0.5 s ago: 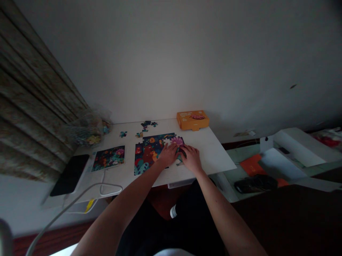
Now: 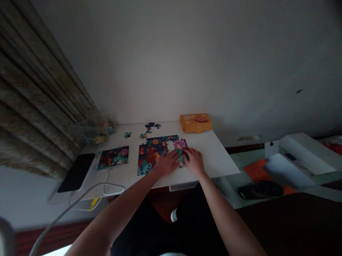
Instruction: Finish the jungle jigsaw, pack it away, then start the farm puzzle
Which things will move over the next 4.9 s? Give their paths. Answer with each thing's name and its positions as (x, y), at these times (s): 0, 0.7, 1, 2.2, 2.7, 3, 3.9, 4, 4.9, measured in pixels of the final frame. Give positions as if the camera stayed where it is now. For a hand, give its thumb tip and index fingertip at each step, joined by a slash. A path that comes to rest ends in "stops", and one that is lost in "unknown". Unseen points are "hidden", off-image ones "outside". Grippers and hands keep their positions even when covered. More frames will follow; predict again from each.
green and purple jigsaw piece: (149, 132) (149, 132) (149, 132) (180, 158) (174, 164) (173, 166) hidden hidden hidden
left hand: (178, 163)/(180, 156) (153, 172)/(154, 162) (152, 173)/(155, 162) (152, 172)/(154, 162) (152, 171)/(154, 162) (152, 171)/(154, 162) (152, 170)/(154, 161) (149, 160)/(151, 153) (138, 132)/(139, 128)
right hand: (184, 154)/(182, 150) (160, 142)/(159, 140) (151, 136)/(150, 132) (178, 161)/(176, 158) (178, 168)/(172, 166) (168, 177)/(168, 164) (176, 162)/(175, 157) stops

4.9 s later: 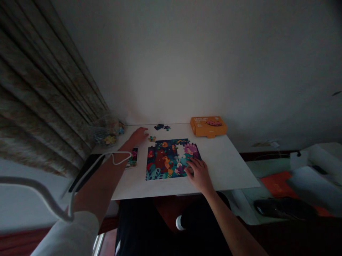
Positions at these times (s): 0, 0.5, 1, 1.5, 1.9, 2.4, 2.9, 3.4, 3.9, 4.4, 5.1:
blue and teal jigsaw piece: (167, 128) (169, 128) (172, 129) (178, 154) (190, 164) (203, 162) (208, 166) (198, 159) (199, 156) stops
dark multicolored jigsaw piece: (157, 127) (157, 127) (157, 127) (157, 127) (157, 127) (157, 127) (157, 127) (157, 127) (157, 127) (155, 129) (165, 164)
navy corner jigsaw piece: hidden hidden hidden hidden hidden hidden hidden hidden hidden (157, 129) (151, 132)
left hand: (147, 133)/(148, 129) (170, 129)/(169, 125) (172, 130)/(174, 124) (181, 155)/(180, 149) (188, 165)/(190, 159) (177, 176)/(178, 168) (177, 176)/(179, 169) (176, 177)/(179, 169) (161, 135)/(159, 129) (158, 130)/(155, 127) (169, 165)/(171, 161)
right hand: (186, 168)/(185, 162) (186, 168)/(185, 162) (186, 168)/(185, 162) (192, 163)/(191, 160) (192, 167)/(191, 162) (199, 162)/(203, 159) (209, 169)/(211, 167) (198, 161)/(200, 158) (201, 158)/(202, 156) (202, 157)/(204, 156) (203, 157)/(206, 156)

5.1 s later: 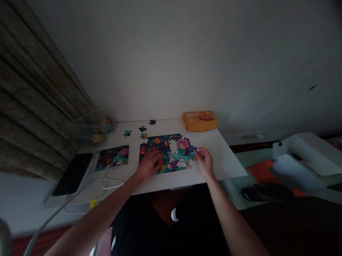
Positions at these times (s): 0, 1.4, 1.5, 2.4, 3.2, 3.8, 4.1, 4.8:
dark multicolored jigsaw piece: (157, 160) (174, 147) (173, 146) (173, 146) (173, 143) hidden hidden hidden
left hand: (161, 161)/(163, 156) (173, 149)/(175, 145) (172, 147)/(173, 144) (172, 149)/(175, 144) (154, 172)/(156, 162) (154, 172)/(157, 163) (146, 149)/(148, 144) (144, 129)/(143, 126)
right hand: (195, 152)/(197, 150) (185, 157)/(184, 153) (183, 158)/(182, 153) (183, 158)/(182, 153) (182, 158)/(181, 153) (166, 152)/(169, 144) (168, 151)/(169, 145) (171, 149)/(171, 148)

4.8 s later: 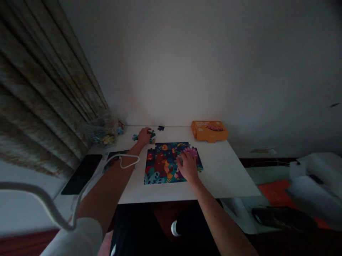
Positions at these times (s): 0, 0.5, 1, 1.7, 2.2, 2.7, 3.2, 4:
navy corner jigsaw piece: (152, 134) (160, 148) (176, 169) (208, 172) (187, 179) (153, 154) (171, 166) (203, 150)
left hand: (152, 134)/(152, 131) (164, 149)/(161, 147) (176, 164)/(171, 163) (177, 179)/(179, 171) (186, 183)/(183, 172) (151, 155)/(153, 151) (170, 163)/(166, 163) (185, 183)/(184, 171)
right hand: (178, 157)/(179, 156) (184, 151)/(184, 151) (180, 167)/(182, 160) (205, 173)/(207, 167) (191, 177)/(193, 175) (196, 169)/(195, 169) (188, 170)/(188, 166) (202, 149)/(205, 147)

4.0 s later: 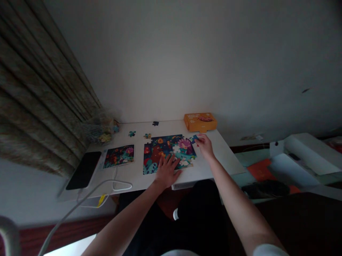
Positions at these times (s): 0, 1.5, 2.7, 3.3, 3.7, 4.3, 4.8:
navy corner jigsaw piece: (194, 139) (187, 137) stops
yellow-green jigsaw piece: (148, 136) (148, 136) (148, 135) (149, 137) (168, 148) (183, 165) (194, 164)
left hand: (180, 170)/(179, 159) (178, 169)/(180, 160) (146, 138)/(149, 133) (149, 137)/(147, 132) (170, 153)/(168, 147) (182, 162)/(181, 157) (171, 169)/(173, 163)
right hand: (193, 138)/(196, 136) (185, 139)/(184, 136) (181, 145)/(183, 140) (182, 144)/(184, 140) (190, 145)/(190, 143) (184, 167)/(184, 162) (195, 166)/(193, 164)

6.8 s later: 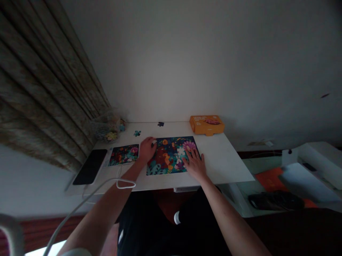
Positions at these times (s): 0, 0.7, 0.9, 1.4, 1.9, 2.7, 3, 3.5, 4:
turquoise leafy jigsaw piece: (137, 133) (139, 133) (140, 133) (165, 150) (182, 154) (187, 154) (185, 156) (183, 155) (182, 154)
left hand: (156, 144)/(158, 140) (141, 136)/(136, 129) (141, 135)/(136, 129) (169, 151)/(163, 145) (179, 157)/(176, 151) (171, 166)/(173, 162) (177, 162)/(177, 159) (177, 155)/(181, 151) (180, 157)/(182, 151)
right hand: (183, 158)/(185, 149) (185, 157)/(188, 149) (185, 157)/(187, 149) (183, 159)/(185, 152) (183, 162)/(182, 153) (187, 159)/(187, 151) (185, 162)/(185, 155) (184, 163)/(184, 155) (182, 164)/(182, 156)

